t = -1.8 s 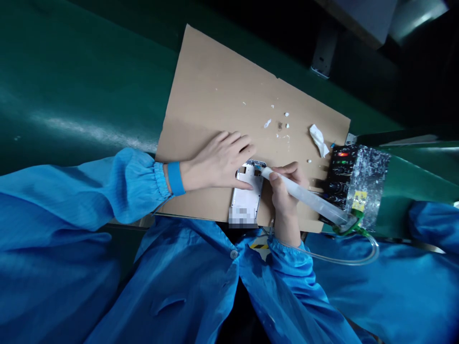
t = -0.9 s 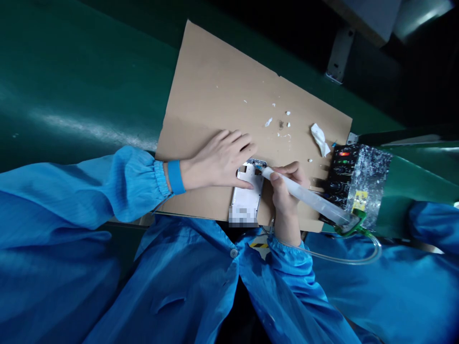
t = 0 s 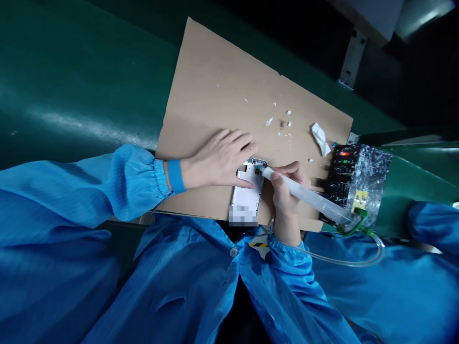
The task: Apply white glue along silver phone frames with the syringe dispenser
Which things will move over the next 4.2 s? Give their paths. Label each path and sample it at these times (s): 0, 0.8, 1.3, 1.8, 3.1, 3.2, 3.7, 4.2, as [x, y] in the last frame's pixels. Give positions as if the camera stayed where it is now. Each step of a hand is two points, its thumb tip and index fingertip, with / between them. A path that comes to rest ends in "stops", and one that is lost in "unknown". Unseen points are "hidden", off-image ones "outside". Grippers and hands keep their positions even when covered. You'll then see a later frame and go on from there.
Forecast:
right hand: [272, 172]/[275, 176] [270, 172]/[273, 175] [269, 172]/[272, 174] [268, 172]/[271, 174] [268, 169]/[271, 172] [268, 169]/[271, 172] [269, 170]/[272, 174] [286, 167]/[286, 171]

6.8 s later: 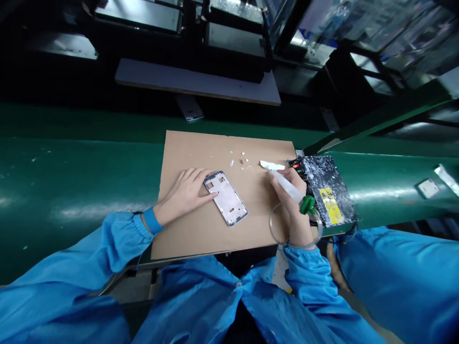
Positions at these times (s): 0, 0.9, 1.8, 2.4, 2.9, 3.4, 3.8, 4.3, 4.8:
glue syringe with blue tip: [289, 188] [301, 202] [260, 204] [293, 215] [279, 221] [286, 221] [270, 206] [260, 205] [261, 206]
silver phone frame: [226, 198] [217, 204] [214, 212] stops
folded white tissue: [272, 166] [267, 177] [261, 179] stops
left hand: [216, 192]/[214, 173] [214, 190]/[220, 175] [221, 200]/[224, 179] stops
right hand: [271, 176]/[276, 176] [277, 184]/[283, 188] [232, 193]/[242, 194] [272, 197]/[278, 192] [269, 204]/[261, 199] [268, 205]/[266, 201] [246, 198]/[249, 191] [234, 199]/[240, 193] [235, 199]/[239, 190]

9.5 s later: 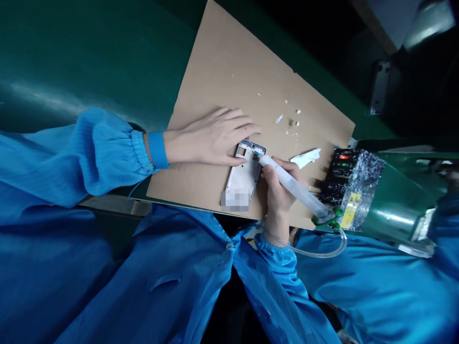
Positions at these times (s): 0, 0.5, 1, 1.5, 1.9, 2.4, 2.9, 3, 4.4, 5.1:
silver phone frame: [243, 176] [243, 176] [243, 176] [242, 176] [243, 175] [243, 175] [243, 174] [243, 174] outside outside
left hand: [246, 160]/[260, 136] [246, 160]/[259, 135] [246, 160]/[260, 136] [246, 160]/[260, 136] [247, 160]/[259, 135] [247, 161]/[259, 136] [249, 162]/[260, 136] [249, 161]/[260, 136] outside unknown
right hand: [265, 165]/[271, 163] [265, 166]/[270, 162] [263, 166]/[270, 161] [262, 166]/[269, 160] [262, 165]/[269, 159] [262, 164]/[269, 158] [262, 163]/[268, 157] [262, 163]/[268, 156] [275, 161]/[277, 155] [284, 161]/[278, 155]

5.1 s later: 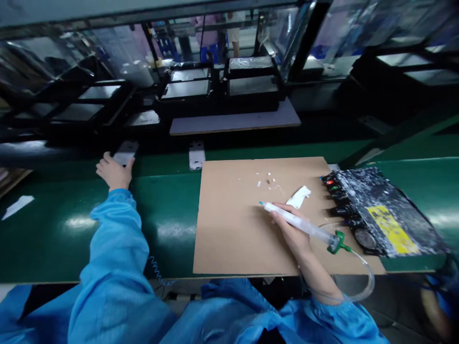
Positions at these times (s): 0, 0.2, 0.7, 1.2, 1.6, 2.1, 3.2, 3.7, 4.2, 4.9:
glue syringe with blue tip: [300, 224] [303, 224] [314, 231] [337, 236] [316, 242] [296, 237] stops
silver phone frame: [125, 153] [172, 163] [246, 230] [255, 232] [257, 244] stops
left hand: [136, 156]/[109, 153] [176, 174]/[160, 158] [237, 226]/[239, 199] [252, 228]/[249, 204] [253, 233]/[251, 211] [253, 232]/[247, 215] [256, 236]/[247, 214] [256, 233]/[249, 215] [255, 233]/[249, 214] [253, 231]/[246, 212]
right hand: [270, 210]/[271, 207] [274, 209]/[274, 206] [286, 213]/[287, 208] [305, 214]/[312, 211] [281, 223]/[290, 219] [265, 225]/[273, 225] stops

